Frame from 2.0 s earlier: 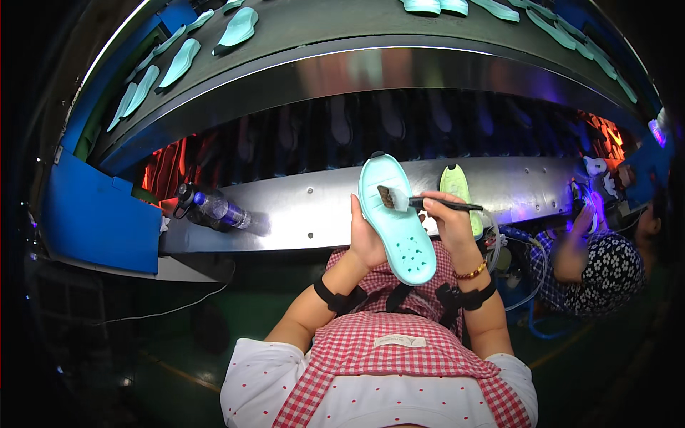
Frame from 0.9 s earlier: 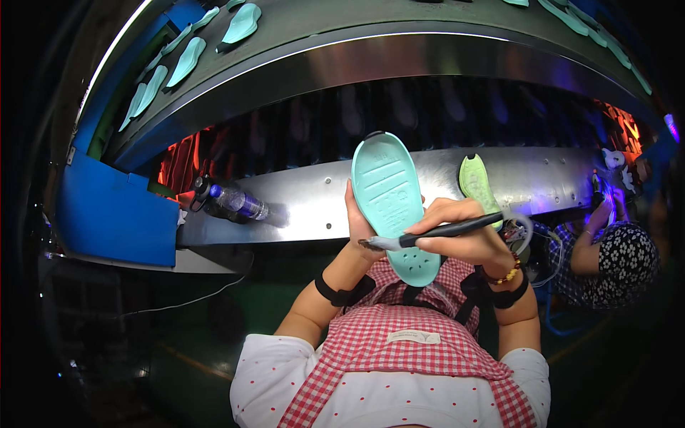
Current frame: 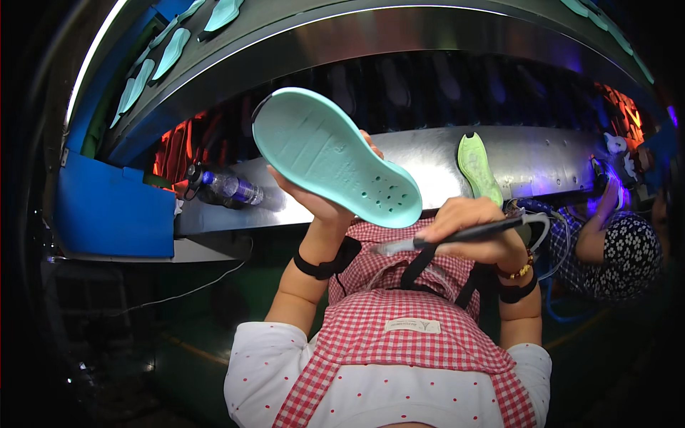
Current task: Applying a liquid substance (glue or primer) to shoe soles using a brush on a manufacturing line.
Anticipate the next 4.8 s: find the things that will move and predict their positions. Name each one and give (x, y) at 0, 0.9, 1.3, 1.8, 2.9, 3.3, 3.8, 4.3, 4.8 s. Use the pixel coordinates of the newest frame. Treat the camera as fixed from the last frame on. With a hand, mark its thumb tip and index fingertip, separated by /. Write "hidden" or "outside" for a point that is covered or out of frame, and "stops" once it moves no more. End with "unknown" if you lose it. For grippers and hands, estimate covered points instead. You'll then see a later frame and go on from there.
black-handled glue brush: (449, 236) (454, 233) (465, 258) (475, 236) (456, 215) (457, 255) (463, 221) (457, 219) (464, 220)
turquoise shoe sole: (335, 160) (432, 154) (441, 216) (427, 209) (395, 195) (374, 174) (375, 156) (404, 135) (414, 126)
left hand: (267, 168)/(339, 121) (372, 168)/(410, 159) (410, 200)/(432, 200) (372, 194)/(400, 201) (340, 170)/(395, 154) (315, 160)/(362, 134) (317, 139)/(369, 115) (360, 166)/(403, 141) (369, 159)/(400, 140)
right hand: (440, 244)/(431, 230) (441, 244)/(434, 228) (461, 269)/(450, 261) (472, 249)/(467, 237) (441, 223)/(439, 207) (447, 266)/(440, 251) (465, 231)/(459, 216) (453, 220)/(450, 206) (455, 230)/(452, 216)

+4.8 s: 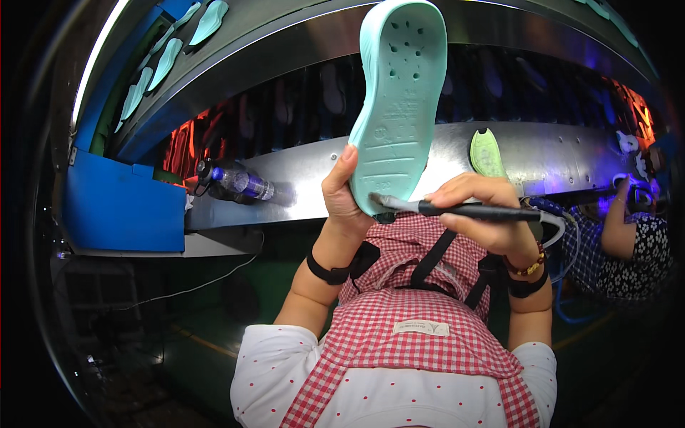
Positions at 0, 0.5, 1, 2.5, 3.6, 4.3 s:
black-handled glue brush: (456, 210) (474, 244) (475, 237) (461, 161) (457, 211) (446, 217)
turquoise shoe sole: (398, 109) (441, 182) (432, 199) (416, 171) (420, 156) (431, 161)
left hand: (350, 146)/(386, 125) (400, 168)/(426, 170) (403, 182)/(423, 187) (399, 176)/(411, 166) (374, 159)/(409, 157) (385, 162)/(418, 166)
right hand: (446, 221)/(441, 205) (463, 255)/(451, 247) (474, 244)/(460, 236) (448, 158)/(446, 162) (452, 222)/(447, 205) (445, 224)/(438, 212)

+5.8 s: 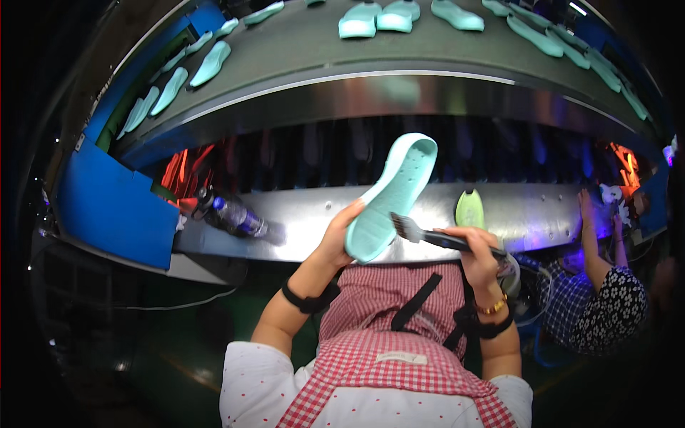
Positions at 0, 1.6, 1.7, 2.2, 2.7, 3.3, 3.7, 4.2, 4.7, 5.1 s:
black-handled glue brush: (444, 240) (477, 236) (477, 234) (484, 230) (442, 228) (430, 272) (437, 257) (448, 252) (460, 263) (451, 255)
turquoise shoe sole: (393, 196) (239, 52) stops
turquoise shoe sole: (360, 20) (396, 39) (360, 62) (397, 247) (411, 254) (389, 238) (406, 247) (380, 215) (374, 208) (379, 198)
left hand: (360, 201)/(384, 198) (355, 41)/(352, 47) (292, 67)/(293, 51) (365, 222)/(411, 238) (372, 226)/(421, 226) (350, 215)/(396, 212) (364, 215)/(413, 210) (323, 205)/(383, 184) (307, 197)/(370, 169) (314, 196)/(368, 170)
right hand: (471, 231)/(445, 228) (486, 239)/(477, 228) (475, 239)/(474, 226) (487, 231)/(485, 223) (441, 229)/(438, 220) (422, 279)/(418, 268) (425, 264)/(420, 252) (438, 263)/(432, 248) (451, 275)/(444, 260) (456, 259)/(449, 247)

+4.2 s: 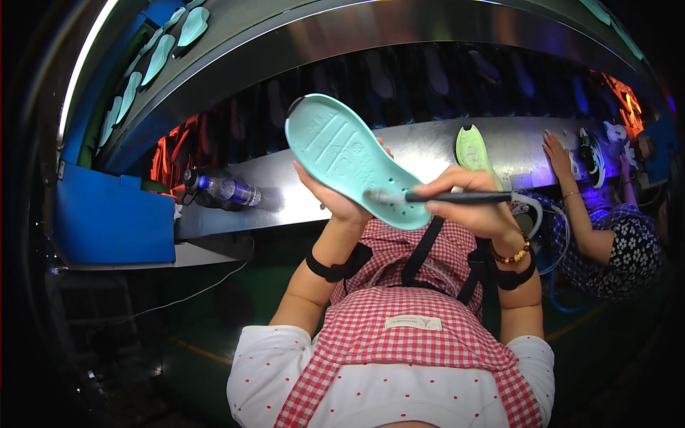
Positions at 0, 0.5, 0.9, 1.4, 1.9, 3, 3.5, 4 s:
black-handled glue brush: (441, 197) (456, 209) (445, 200) (448, 228) (471, 220) (437, 252) (449, 199) (450, 238)
turquoise shoe sole: (356, 163) (344, 156) (352, 143) (434, 157) (426, 199) (367, 174) (368, 172) (351, 154)
left hand: (297, 161)/(359, 128) (274, 157)/(340, 114) (285, 154)/(341, 115) (381, 156)/(414, 155) (385, 180)/(412, 188) (306, 159)/(363, 138) (307, 157)/(363, 131) (291, 142)/(352, 108)
right hand: (431, 211)/(422, 194) (447, 224)/(438, 207) (451, 205)/(442, 191) (441, 242)/(431, 226) (468, 234)/(461, 221) (427, 254)/(423, 243) (439, 209)/(436, 191) (447, 244)/(439, 232)

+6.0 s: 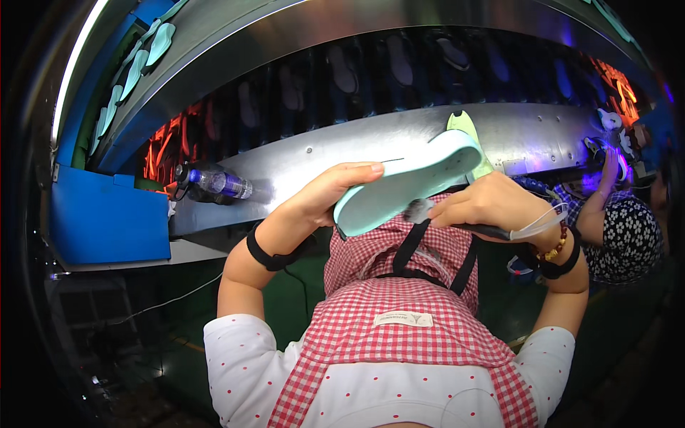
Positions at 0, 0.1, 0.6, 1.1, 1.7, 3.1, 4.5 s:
black-handled glue brush: (460, 223) (467, 204) (425, 195) (418, 149) (407, 194) (472, 171) (424, 145)
turquoise shoe sole: (409, 185) (403, 180) (401, 159) (384, 164) (372, 148) (206, 17) (206, 17)
turquoise shoe sole: hidden hidden hidden hidden outside outside (395, 186)
left hand: (380, 167)/(398, 171) (368, 165)/(388, 169) (357, 160)/(385, 157) (359, 167)/(387, 161) (344, 155)/(370, 151) outside (355, 164)/(405, 158)
right hand: (458, 227)/(445, 221) (468, 214)/(451, 203) (418, 198)/(411, 189) (410, 156)/(414, 141) (411, 197)/(398, 189) (469, 175)/(469, 163) (415, 149)/(412, 139)

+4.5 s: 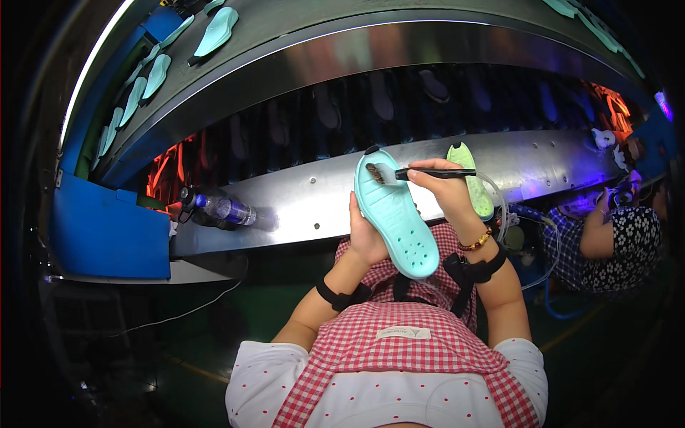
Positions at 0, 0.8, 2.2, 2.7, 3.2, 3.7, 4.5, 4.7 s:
black-handled glue brush: (423, 172) (429, 222) (434, 228) (462, 239) (460, 242) (429, 208) (441, 244) (445, 212)
turquoise shoe sole: (395, 214) (382, 206) (415, 156) (415, 205) (387, 196) (385, 201) (348, 177) (348, 169)
left hand: (355, 192)/(404, 185) (334, 181)/(389, 168) (359, 167)/(393, 161) (379, 192)/(401, 203) (333, 190)/(361, 183) (337, 178)/(389, 167) (287, 168)/(345, 140) (287, 162)/(342, 134)
right hand: (414, 176)/(411, 167) (417, 235)/(409, 222) (425, 242)/(418, 228) (455, 252)/(444, 243) (456, 256)/(450, 241) (420, 213)/(418, 199) (432, 250)/(422, 235) (438, 225)/(431, 209)

